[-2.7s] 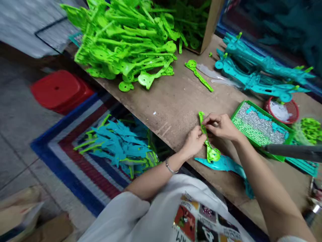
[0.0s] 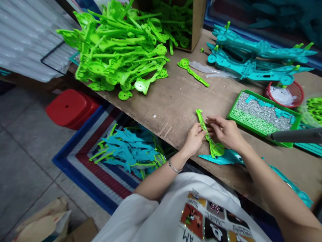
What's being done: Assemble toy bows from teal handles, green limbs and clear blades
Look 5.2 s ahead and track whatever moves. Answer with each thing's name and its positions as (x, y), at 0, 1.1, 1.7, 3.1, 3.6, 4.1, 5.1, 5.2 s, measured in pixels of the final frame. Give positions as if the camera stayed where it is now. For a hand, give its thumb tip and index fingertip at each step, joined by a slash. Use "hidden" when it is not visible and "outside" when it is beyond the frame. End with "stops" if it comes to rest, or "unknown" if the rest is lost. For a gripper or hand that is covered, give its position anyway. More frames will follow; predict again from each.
teal bow handle: (267, 168) (267, 168) (267, 168) (273, 174) (276, 172) (277, 173) stops
left hand: (210, 131)/(206, 127) (213, 140)/(204, 127) (214, 140)/(205, 127) (219, 161)/(226, 153) (221, 160)/(230, 153) stops
right hand: (213, 124)/(207, 119) (221, 148)/(218, 147) (218, 153)/(217, 153) (230, 154)/(228, 154) (239, 156)/(235, 155) (240, 156)/(234, 155) (241, 158)/(233, 155) (242, 158)/(233, 155)

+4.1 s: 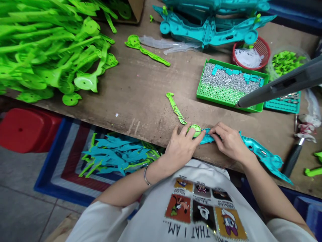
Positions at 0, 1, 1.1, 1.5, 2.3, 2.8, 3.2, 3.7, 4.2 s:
clear plastic blade: (180, 48) (180, 48) (180, 48) (180, 48) (180, 48) (180, 48) (192, 46) (178, 143) (169, 125)
teal bow handle: (243, 142) (246, 142) (246, 143) (252, 145) (250, 140) (247, 138) (246, 137) (239, 143) (239, 143)
left hand: (195, 142)/(206, 132) (194, 142)/(206, 133) (194, 142)/(206, 133) (194, 142)/(206, 133) (198, 142)/(207, 131) (182, 85)/(183, 84) (184, 44)/(186, 45) (161, 142)/(171, 132) (170, 123)/(166, 119)
right hand: (214, 134)/(209, 134) (216, 135)/(210, 134) (217, 135)/(210, 133) (225, 136)/(222, 137) (227, 137)/(222, 134) (229, 140)/(222, 135) (230, 140)/(223, 135) (198, 153)/(189, 138) (191, 138)/(186, 131)

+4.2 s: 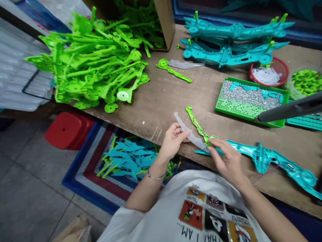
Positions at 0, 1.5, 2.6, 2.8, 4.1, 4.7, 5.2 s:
green bow limb half: (200, 130) (200, 130) (195, 123) hidden hidden hidden hidden
green bow limb cover half: (173, 72) (173, 72) (203, 121) (198, 122) (199, 127) (203, 135) (203, 130)
clear plastic blade: (190, 134) (195, 132) (192, 130) (192, 130) (194, 133) (197, 136) (197, 131)
left hand: (192, 132)/(187, 128) (184, 97)/(185, 94) (180, 103)/(181, 94) (181, 108)/(183, 97) (190, 110)/(187, 102) (193, 106)/(190, 107) (207, 132)/(204, 131)
right hand: (211, 148)/(207, 141) (208, 147)/(205, 137) (203, 133)/(202, 124) (198, 133)/(197, 125) (194, 126)/(195, 119) (190, 123)/(191, 124) (191, 121)/(193, 121)

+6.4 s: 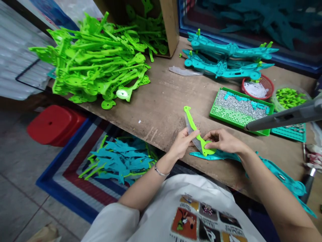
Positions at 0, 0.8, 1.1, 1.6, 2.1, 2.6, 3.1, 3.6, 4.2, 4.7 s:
green bow limb cover half: (197, 132) (199, 132) (198, 133) (197, 135) (197, 134) (200, 135) (200, 133) (200, 132) (202, 130) (205, 129)
clear plastic blade: (192, 132) (192, 131) (192, 131) (190, 132) (191, 132) (194, 133) (194, 132) (194, 130) (196, 129) (199, 128)
teal bow handle: (254, 160) (252, 159) (252, 159) (252, 157) (250, 156) (252, 165) (251, 159) (256, 153) stops
left hand: (200, 131)/(198, 130) (213, 151)/(211, 147) (205, 143)/(202, 137) (203, 142)/(201, 138) (207, 145)/(201, 140) (212, 147)/(205, 141) (217, 156)/(212, 146) (207, 132)/(200, 133) (212, 140)/(206, 134) (211, 128)/(204, 128)
right hand: (205, 148)/(203, 143) (206, 147)/(205, 141) (207, 146)/(204, 141) (211, 153)/(203, 144) (209, 154)/(204, 144) (212, 150)/(208, 146) (213, 149)/(210, 145) (214, 147)/(210, 145) (215, 143)/(210, 141) (244, 135)/(254, 135)

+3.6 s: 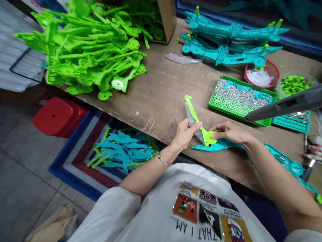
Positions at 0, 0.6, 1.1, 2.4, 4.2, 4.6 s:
green bow limb cover half: (198, 123) (200, 121) (203, 119) stops
clear plastic blade: (192, 121) (194, 120) (197, 118) stops
gray hanging electric screwdriver: (283, 108) (283, 108) (283, 108) (273, 99) (251, 148) (289, 97)
left hand: (204, 123)/(198, 124) (209, 130)/(204, 125) (209, 119)/(202, 119) (207, 118)/(203, 118) (207, 119)/(202, 119) (210, 123)/(202, 118)
right hand: (210, 138)/(207, 136) (212, 133)/(208, 132) (242, 125)/(252, 126) (240, 90)/(243, 87) (204, 137)/(209, 136) (248, 89)/(253, 85)

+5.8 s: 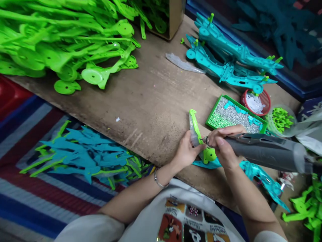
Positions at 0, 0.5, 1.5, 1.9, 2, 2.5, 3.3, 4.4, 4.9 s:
clear plastic blade: (194, 137) (194, 137) (194, 141) (191, 143) (191, 143) (191, 144) (188, 142) hidden hidden
gray hanging electric screwdriver: (262, 151) (261, 143) (270, 132) (279, 122) (267, 110) (227, 99) (296, 131) (236, 111) (236, 111)
left hand: (209, 145)/(199, 138) (208, 145)/(198, 137) (201, 123)/(193, 123) (197, 116)/(190, 114) (196, 117)/(190, 114) (196, 115)/(190, 113) (191, 120)/(184, 112) unknown
right hand: (216, 139)/(219, 134) (219, 139)/(221, 132) (244, 123)/(247, 121) (249, 108)/(243, 115) (230, 100)/(224, 108) (196, 94)/(197, 91) (260, 130)/(259, 124) (281, 201)/(274, 194) (300, 197)/(307, 199)

